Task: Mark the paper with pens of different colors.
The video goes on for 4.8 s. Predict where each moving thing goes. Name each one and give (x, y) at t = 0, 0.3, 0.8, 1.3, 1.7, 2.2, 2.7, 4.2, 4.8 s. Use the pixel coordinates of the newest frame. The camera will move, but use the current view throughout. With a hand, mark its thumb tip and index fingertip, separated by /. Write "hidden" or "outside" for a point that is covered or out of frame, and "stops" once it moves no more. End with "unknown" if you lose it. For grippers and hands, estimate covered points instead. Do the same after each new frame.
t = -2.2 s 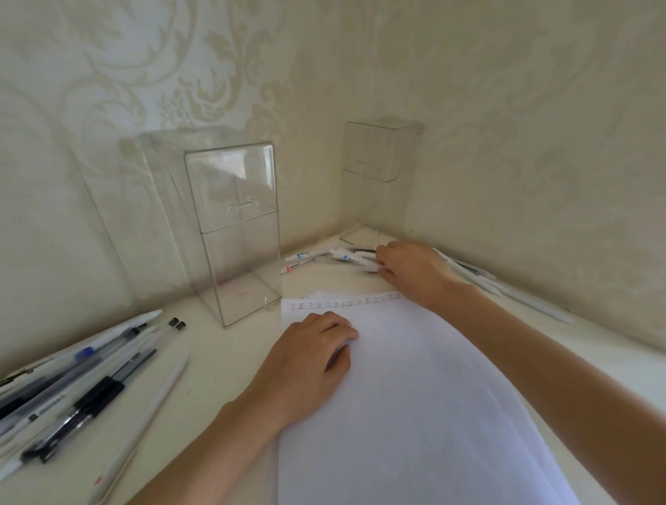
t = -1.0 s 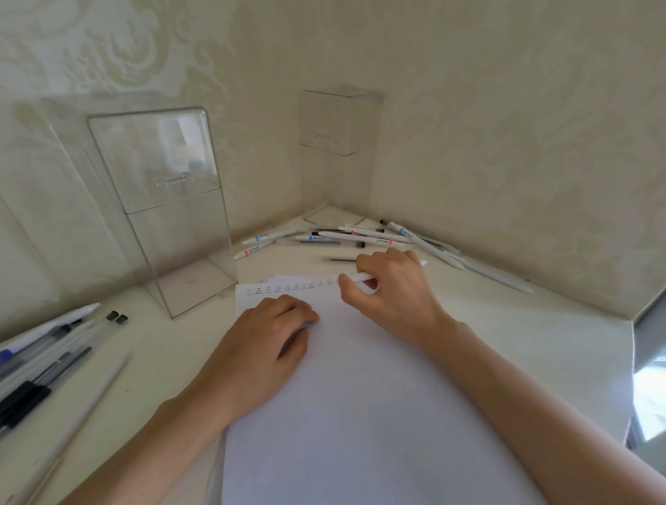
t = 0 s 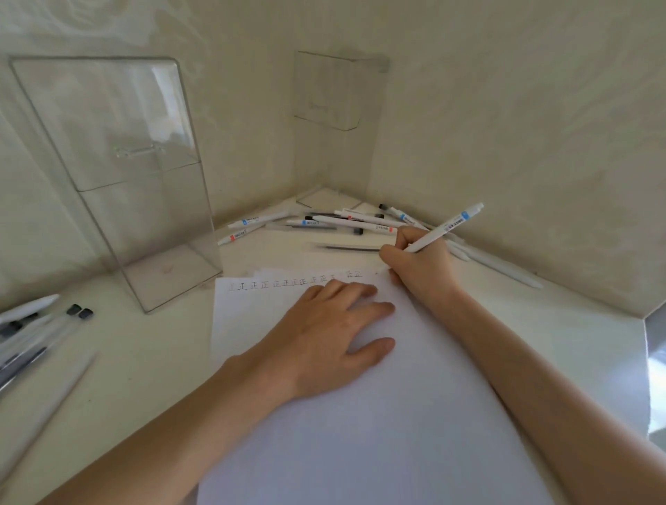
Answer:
white pen with blue label: (432, 235) (416, 234) (414, 232) (414, 234) (427, 237) (367, 251) (362, 277) (163, 371) (163, 371)
clear gel pen with black end: (354, 248) (354, 248) (354, 248) (354, 248) (354, 248) (354, 248) (354, 248) (384, 218) (362, 252)
clear pen cap: hidden hidden hidden hidden hidden hidden hidden (395, 163) (317, 275)
left hand: (392, 340)/(400, 298) (391, 341)/(400, 295) (393, 339)/(398, 295) (388, 336)/(397, 298) (380, 321)/(384, 305) (383, 295)/(364, 249) (386, 340)/(384, 307) (344, 266)/(330, 255) (329, 272)/(320, 282)
right hand: (386, 252)/(405, 259) (373, 252)/(388, 257) (372, 254)/(392, 255) (369, 257)/(386, 258) (368, 225)/(388, 247) (383, 220)/(382, 203) (352, 249)/(341, 227) (377, 227)/(374, 243) (360, 253)/(362, 252)

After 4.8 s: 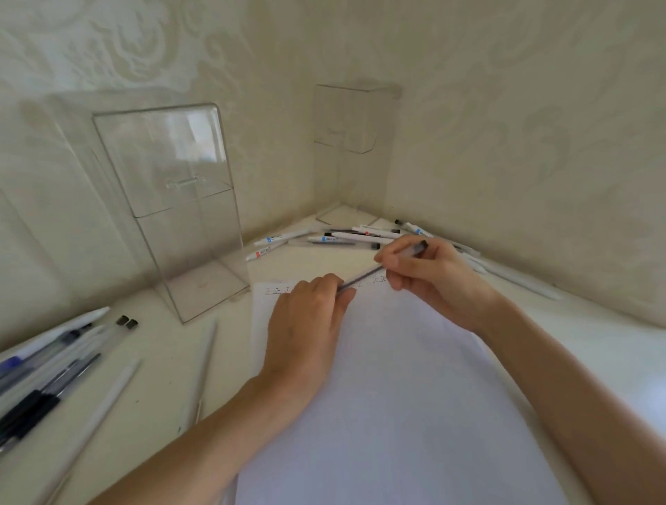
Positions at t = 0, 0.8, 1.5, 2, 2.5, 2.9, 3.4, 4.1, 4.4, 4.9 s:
clear gel pen with black end: (380, 267) (389, 265) (447, 248) (440, 250) (440, 249) (440, 246) (432, 245) (429, 249) (431, 247) (407, 262)
clear pen cap: (337, 288) (344, 305) hidden hidden hidden hidden (364, 287) (367, 301) (369, 302) (362, 301)
left hand: (349, 285)/(340, 295) (379, 290)/(359, 287) (413, 315)/(407, 279) (415, 317)/(404, 281) (413, 314)/(407, 278) (413, 314)/(407, 278) (367, 291)/(368, 261) (379, 298)/(369, 268) (388, 295)/(371, 270) (385, 300)/(372, 302)
right hand: (377, 267)/(379, 266) (380, 257)/(379, 268) (406, 264)/(423, 265) (401, 267)/(420, 267) (400, 268)/(420, 269) (406, 265)/(426, 265) (412, 223)/(399, 252) (405, 235)/(415, 259) (404, 233)/(412, 260) (388, 242)/(397, 270)

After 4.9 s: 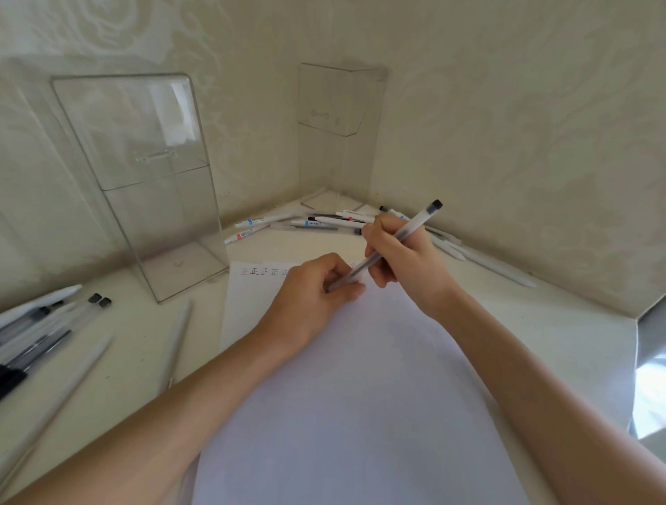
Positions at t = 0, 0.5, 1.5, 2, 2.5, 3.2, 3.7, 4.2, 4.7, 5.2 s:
clear gel pen with black end: (385, 246) (403, 235) (158, 362) (52, 372) (22, 419) stops
clear gel pen with black end: (329, 229) (329, 229) (329, 229) (329, 229) (329, 229) (355, 266) (388, 313) (317, 314) (287, 242) (280, 251)
white pen with red label: (54, 408) (54, 408) outside outside outside stops
clear pen cap: (337, 282) (350, 261) hidden hidden outside outside outside hidden hidden hidden
clear pen cap: hidden hidden hidden hidden hidden hidden (321, 329) (251, 338) hidden hidden
left hand: (363, 284)/(350, 285) (353, 259)/(358, 272) (177, 388)/(158, 350) (11, 437)/(19, 398) (299, 321)/(306, 304) (272, 293)/(267, 259) (325, 338)/(323, 340) (268, 336)/(276, 365) (252, 448)/(264, 336) (241, 358)/(242, 299)
right hand: (367, 226)/(374, 253) (386, 215)/(392, 241) (319, 286)/(315, 292) (318, 286)/(314, 295) (333, 272)/(326, 279) (327, 240)/(325, 242) (339, 315)/(346, 325) (257, 330)/(280, 346) (240, 249)/(242, 255) (251, 272)/(264, 274)

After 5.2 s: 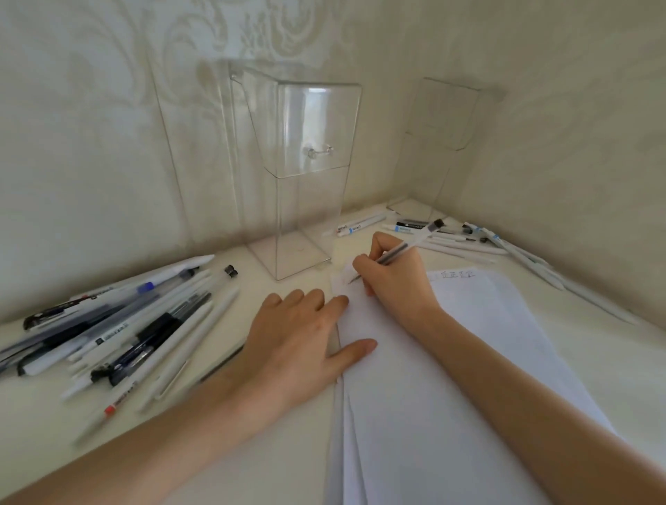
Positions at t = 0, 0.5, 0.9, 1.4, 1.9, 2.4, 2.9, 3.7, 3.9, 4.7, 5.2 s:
clear gel pen with black end: (396, 251) (392, 251) (391, 252) (389, 254) (409, 250) (397, 256) (377, 258) (267, 297) stops
white pen with red label: (463, 245) (463, 245) (463, 245) (463, 245) (463, 245) (463, 245) (463, 245) (463, 245) (463, 245) (476, 244) (414, 303)
clear pen cap: hidden hidden hidden hidden (323, 289) (325, 286) (313, 288) (224, 309) stops
left hand: (375, 342)/(354, 289) (373, 337)/(355, 294) (371, 335)/(343, 314) (373, 334)/(348, 305) (332, 293)/(327, 280) (333, 289)/(325, 290) (330, 288)/(323, 293) (389, 317)/(376, 285) (397, 328)/(390, 287) (401, 327)/(396, 288) (382, 332)/(374, 313)
right hand: (360, 266)/(377, 269) (361, 267)/(374, 269) (359, 268)/(374, 271) (357, 269)/(373, 272) (355, 234)/(380, 256) (357, 237)/(369, 268) (336, 240)/(354, 269) (433, 234)/(423, 235) (420, 227)/(412, 226) (429, 232)/(427, 228) (461, 281)/(405, 269)

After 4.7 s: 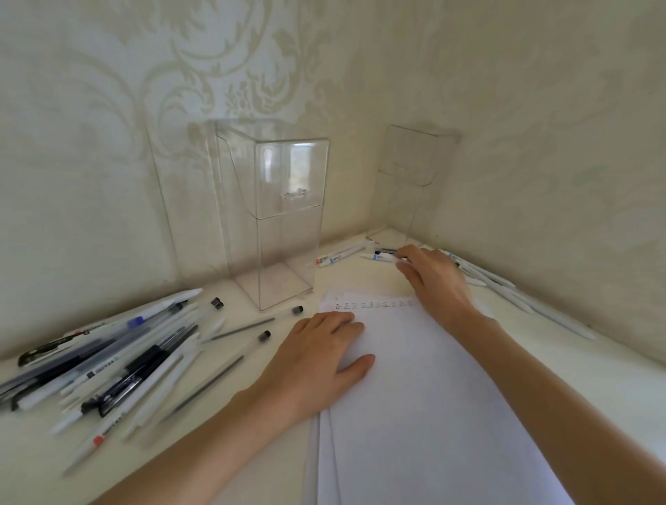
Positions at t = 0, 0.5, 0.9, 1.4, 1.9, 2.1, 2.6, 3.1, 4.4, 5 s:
white pen with red label: (442, 271) (385, 324) (389, 296) (398, 304) (386, 271) (396, 270) (391, 275) (391, 273) (336, 313) (308, 334)
left hand: (375, 350)/(371, 314) (354, 355)/(351, 339) (347, 374)/(336, 345) (344, 374)/(333, 350) (339, 371)/(351, 330) (336, 370)/(350, 327) (336, 368)/(355, 319) (338, 367)/(355, 322) (336, 353)/(326, 326) (318, 381)/(319, 355)
right hand: (401, 261)/(399, 257) (430, 305)/(379, 296) (370, 299)/(367, 298) (344, 320)/(373, 299) (337, 275)/(348, 290) (350, 286)/(363, 289) (348, 292)/(360, 294) (350, 292)/(363, 292) (345, 277)/(335, 266) (337, 276)/(320, 274)

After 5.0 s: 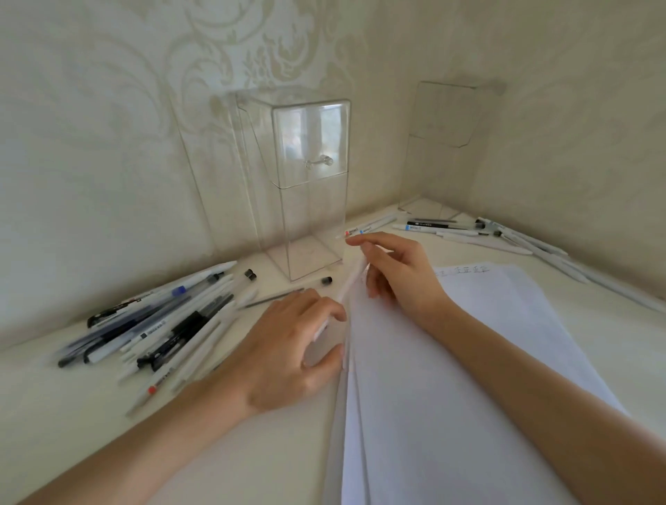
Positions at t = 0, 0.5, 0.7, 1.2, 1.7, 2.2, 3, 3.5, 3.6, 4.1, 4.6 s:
white pen with red label: (335, 302) (300, 318) stops
white pen with blue label: (432, 230) (432, 230) (432, 230) (417, 228) (419, 238) (427, 246) (450, 266) (414, 255) (410, 241) (416, 248) (417, 248)
black pen: (431, 224) (431, 224) (431, 224) (413, 222) hidden hidden (421, 236) stops
left hand: (345, 347)/(347, 323) (403, 357)/(403, 309) (398, 357)/(401, 305) (400, 354)/(404, 305) (400, 356)/(405, 305) (400, 357)/(405, 306) (404, 358)/(402, 310) (398, 356)/(405, 306) (397, 354)/(404, 305) (395, 351)/(403, 302) (396, 351)/(405, 295)
right hand: (365, 246)/(348, 244) (420, 231)/(404, 224) (433, 227)/(426, 222) (417, 228)/(417, 219) (402, 238)/(397, 235) (396, 240)/(388, 236) (434, 239)/(420, 229) (370, 263)/(387, 265) (375, 259)/(394, 260) (395, 259)/(409, 266) (394, 259)/(413, 264)

